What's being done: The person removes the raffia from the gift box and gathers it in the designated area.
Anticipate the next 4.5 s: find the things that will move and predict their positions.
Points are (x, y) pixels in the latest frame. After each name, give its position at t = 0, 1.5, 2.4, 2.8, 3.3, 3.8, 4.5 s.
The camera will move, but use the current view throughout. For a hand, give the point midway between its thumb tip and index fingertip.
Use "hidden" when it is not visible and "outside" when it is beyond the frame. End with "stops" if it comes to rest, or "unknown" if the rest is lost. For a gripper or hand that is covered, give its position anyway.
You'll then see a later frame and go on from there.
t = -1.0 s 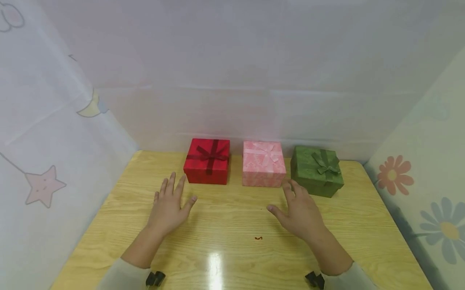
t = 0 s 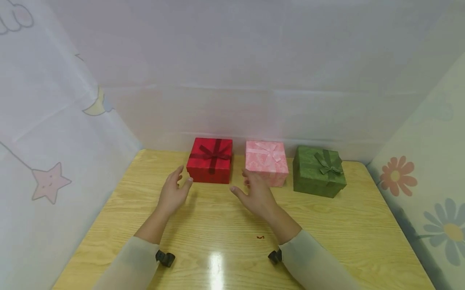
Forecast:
red gift box base: (210, 176) (209, 176) (208, 185) (208, 189) (209, 196) (211, 205) (220, 220)
red gift box lid with bow: (211, 154) (210, 154) (209, 162) (209, 166) (210, 172) (212, 180) (220, 194)
left hand: (182, 172) (185, 164) (184, 173) (184, 178) (184, 186) (185, 195) (193, 211)
right hand: (230, 179) (221, 164) (221, 172) (222, 177) (223, 184) (226, 192) (235, 206)

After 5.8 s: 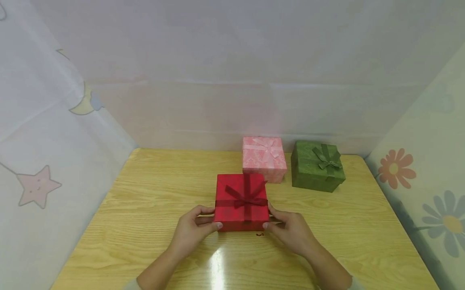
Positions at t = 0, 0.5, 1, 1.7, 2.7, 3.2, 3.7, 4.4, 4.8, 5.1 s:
red gift box base: (241, 226) (249, 226) (252, 228) (250, 208) stops
red gift box lid with bow: (241, 198) (249, 199) (252, 199) (252, 193) (246, 182) (244, 185) (235, 186) (225, 189) (216, 187) (208, 186)
left hand: (213, 218) (220, 217) (223, 217) (222, 212) (212, 201) (208, 201) (201, 198) (191, 197) (184, 200) (177, 201)
right hand: (259, 215) (265, 216) (268, 217) (270, 212) (267, 202) (264, 202) (258, 200) (246, 205) (237, 208) (229, 206)

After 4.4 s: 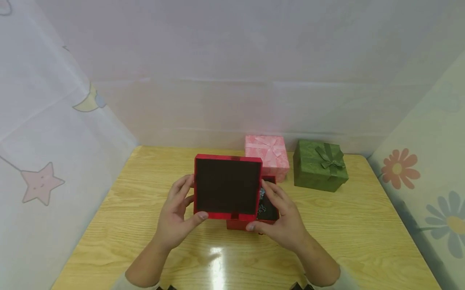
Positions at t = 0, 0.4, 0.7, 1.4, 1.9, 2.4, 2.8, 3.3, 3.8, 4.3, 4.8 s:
red gift box lid with bow: (227, 187) (218, 186) (210, 185) (194, 186) (180, 187) (169, 187) (167, 187) stops
left hand: (194, 195) (187, 198) (179, 199) (163, 201) (150, 201) (142, 199) (139, 196) (140, 191) stops
right hand: (249, 203) (239, 207) (231, 205) (214, 199) (200, 198) (189, 196) (184, 195) (181, 194) stops

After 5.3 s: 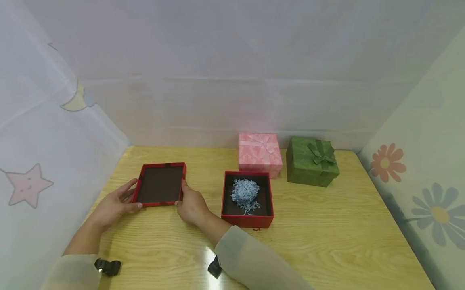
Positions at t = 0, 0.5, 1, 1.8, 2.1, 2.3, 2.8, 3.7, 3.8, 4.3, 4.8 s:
bunch of light blue raffia: (245, 193) (245, 193) (245, 193) (245, 193) (245, 193) (245, 193) (245, 193) (238, 194) stops
left hand: (134, 192) (132, 185) (145, 179) (178, 183) (189, 186) (194, 188) (205, 191) (220, 199) stops
right hand: (174, 190) (172, 188) (176, 181) (205, 181) (216, 184) (221, 185) (229, 188) stops

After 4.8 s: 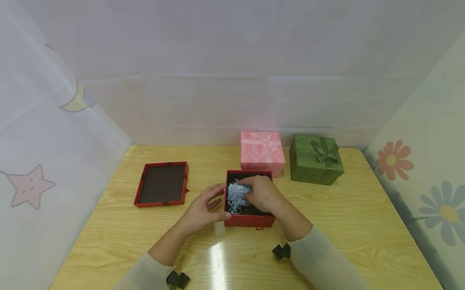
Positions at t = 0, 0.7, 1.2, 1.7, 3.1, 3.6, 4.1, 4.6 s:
bunch of light blue raffia: (238, 196) (243, 194) (249, 194) (262, 192) (310, 201) (331, 207) (344, 207) (343, 207)
right hand: (234, 190) (238, 188) (246, 187) (260, 186) (308, 195) (329, 202) (345, 203) (345, 201)

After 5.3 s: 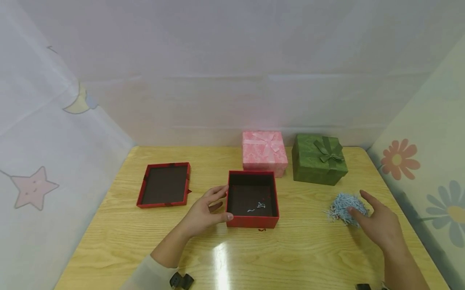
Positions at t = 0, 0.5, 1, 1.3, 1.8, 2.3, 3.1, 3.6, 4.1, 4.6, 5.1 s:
red gift box base: (252, 199) (252, 199) (252, 199) (252, 199) (252, 199) (252, 199) (252, 199) (249, 200) (238, 199) (227, 198) (219, 195)
right hand: (350, 199) (338, 194) (316, 191) (301, 193) (277, 201) (268, 204) (268, 205) (265, 207) (254, 204) (242, 201) (233, 197)

